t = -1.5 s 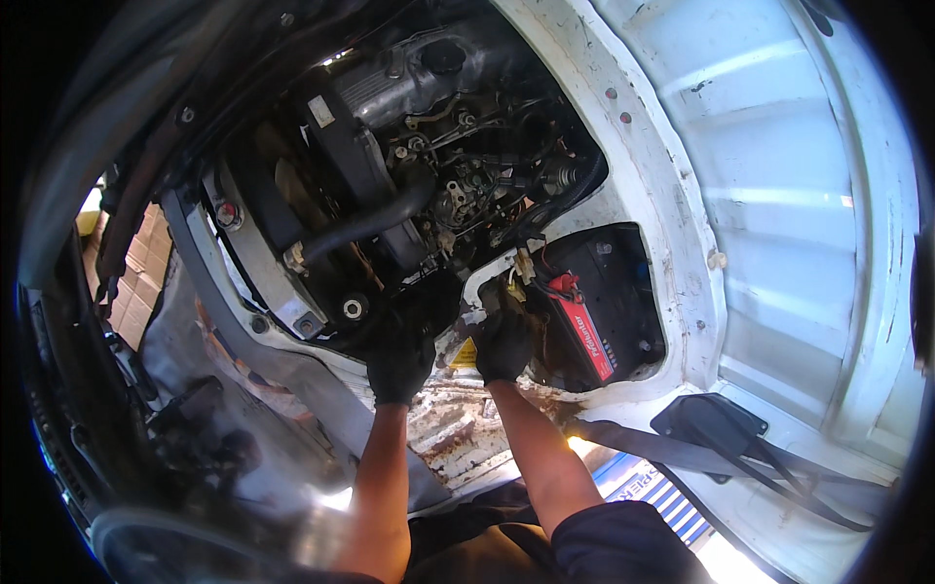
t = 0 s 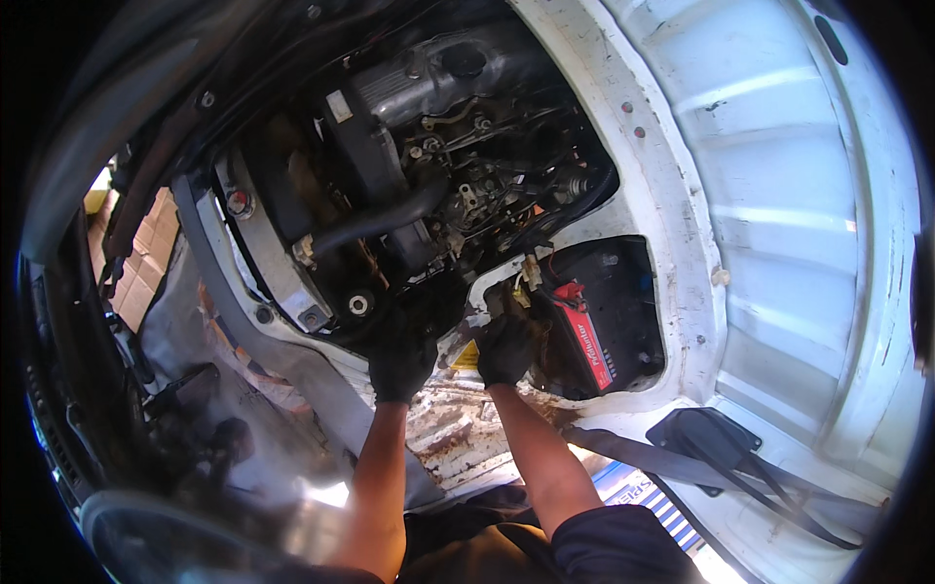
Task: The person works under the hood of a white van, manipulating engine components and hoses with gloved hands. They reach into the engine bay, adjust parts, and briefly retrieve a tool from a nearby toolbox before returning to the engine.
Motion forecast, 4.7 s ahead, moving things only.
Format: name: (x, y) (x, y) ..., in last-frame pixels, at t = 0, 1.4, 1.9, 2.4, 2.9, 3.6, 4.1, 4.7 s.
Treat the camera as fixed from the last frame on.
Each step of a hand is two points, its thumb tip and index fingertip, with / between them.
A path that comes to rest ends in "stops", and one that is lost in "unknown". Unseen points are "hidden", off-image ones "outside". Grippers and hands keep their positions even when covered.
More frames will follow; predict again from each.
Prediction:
right hand: (497, 320)/(500, 328) (500, 309)/(510, 307) (479, 315)/(492, 302) (448, 243)/(461, 237) (443, 252)/(460, 249) (492, 183)/(502, 161) (492, 176)/(491, 157) (496, 177)/(495, 153)

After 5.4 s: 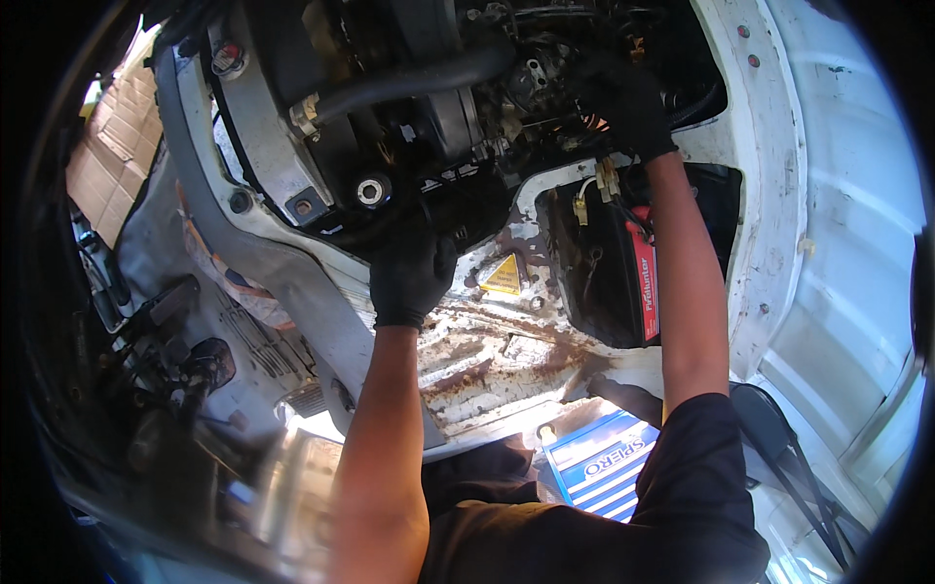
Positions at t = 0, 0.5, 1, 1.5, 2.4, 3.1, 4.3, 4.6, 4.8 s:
left hand: (445, 239)/(433, 232) (445, 239)/(431, 239) (444, 238)/(431, 236) (443, 237)/(432, 231) (443, 234)/(432, 232) (444, 236)/(431, 245) (418, 251)/(414, 237) (452, 399)/(453, 391) (445, 408)/(447, 398)
right hand: (576, 87)/(580, 71) (571, 80)/(570, 59) (570, 85)/(578, 70) (568, 84)/(575, 63) (561, 77)/(568, 57) (631, 84)/(627, 61) (562, 490)/(563, 485) (522, 517)/(522, 513) (514, 513)/(514, 507)

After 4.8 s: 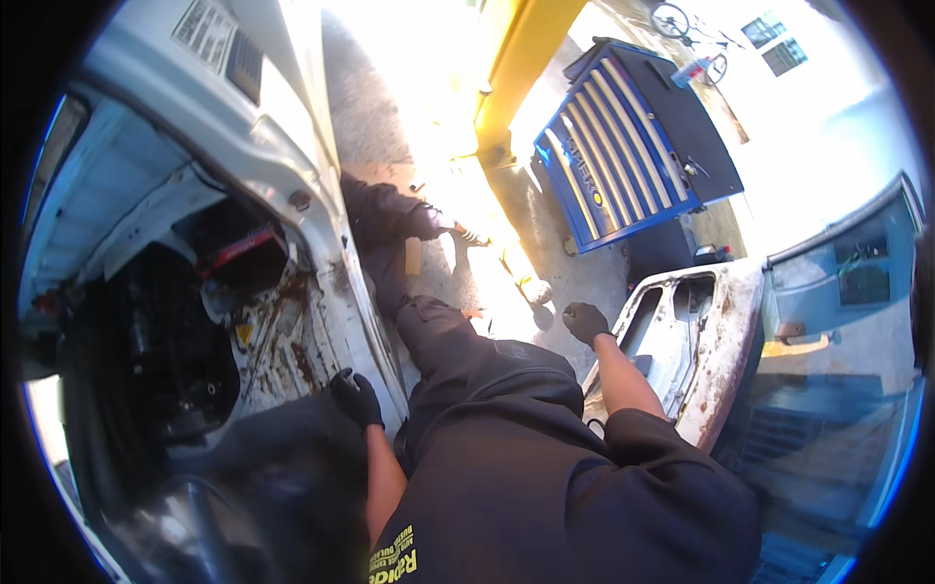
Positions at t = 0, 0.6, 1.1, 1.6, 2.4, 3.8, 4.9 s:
blue tool cabinet wrench drawer: (631, 143) (631, 143) (628, 139) (618, 141) (601, 136) (611, 133) (610, 95)
left hand: (352, 375)/(347, 372) (341, 372)/(342, 372) (380, 316)/(380, 319) (503, 143)/(511, 144) (595, 94)/(593, 93) (585, 97)/(578, 97) (417, 250)/(414, 257)
right hand: (566, 316)/(566, 313) (627, 207)/(619, 210) (642, 168)/(635, 169) (635, 174)/(621, 175) (574, 186)/(568, 183) (564, 188)/(553, 184) (434, 202)/(417, 198)

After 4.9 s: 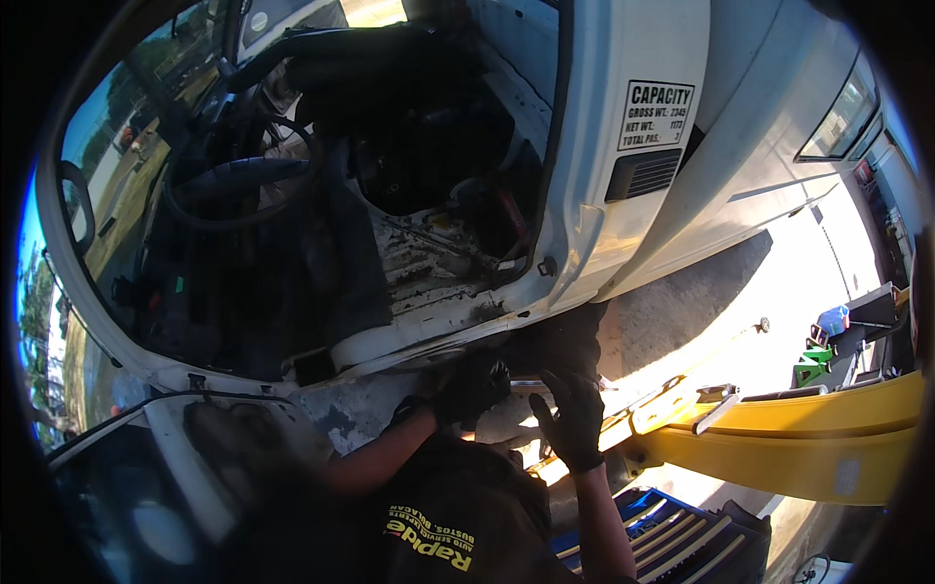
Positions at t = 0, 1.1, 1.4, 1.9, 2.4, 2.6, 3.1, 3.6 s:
small silver combination wrench: (523, 384) (475, 144) (478, 148) (473, 149) (474, 149) (476, 152) (474, 130) (433, 199)
left hand: (505, 381)/(499, 379) (438, 214)/(433, 206) (436, 211)/(429, 211) (434, 214)/(427, 216) (436, 216)/(429, 220) (433, 213)/(426, 215) (432, 215)/(424, 215) (423, 215)/(420, 217)
right hand: (547, 393)/(550, 376) (479, 166)/(485, 159) (464, 164)/(473, 165) (459, 165)/(466, 166) (468, 161)/(474, 162) (479, 166)/(485, 165) (479, 131)/(480, 132) (445, 214)/(450, 215)

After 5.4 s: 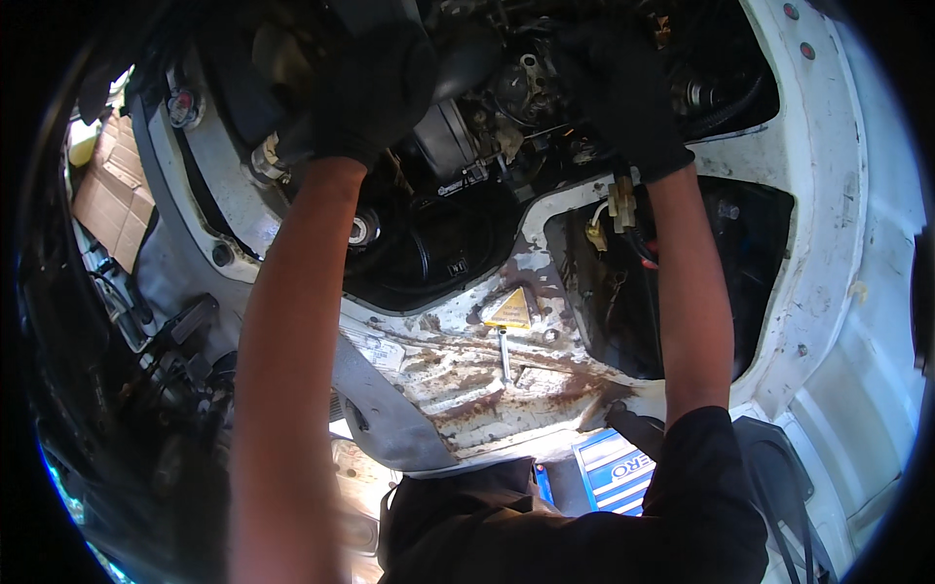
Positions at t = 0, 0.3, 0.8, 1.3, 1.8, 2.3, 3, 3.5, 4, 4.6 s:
left hand: (426, 51)/(420, 34) (427, 50)/(419, 34) (427, 53)/(419, 37) (424, 50)/(416, 37) (427, 47)/(421, 42) (429, 48)/(422, 45) (424, 49)/(419, 39) (421, 51)/(415, 42) (411, 52)/(402, 32) (416, 51)/(409, 32)
right hand: (559, 56)/(574, 49) (557, 58)/(566, 42) (562, 59)/(562, 48) (561, 61)/(569, 50) (555, 53)/(567, 27) (565, 56)/(568, 29) (576, 63)/(581, 41) (630, 68)/(640, 43) (606, 85)/(591, 53) (604, 80)/(588, 45)

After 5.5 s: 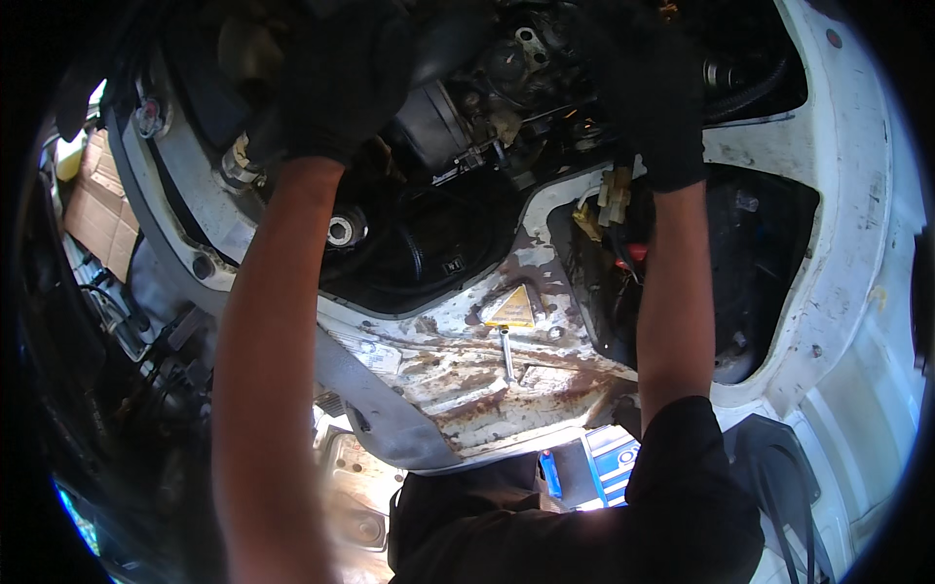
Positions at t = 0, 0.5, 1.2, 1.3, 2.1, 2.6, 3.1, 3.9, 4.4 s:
right hand: (587, 47)/(598, 18) (575, 53)/(593, 44) (607, 79)/(597, 40) (603, 98)/(593, 61) (634, 58)/(634, 36) (587, 40)/outside (588, 39)/(590, 4) (579, 41)/(574, 9) (588, 55)/(589, 39)

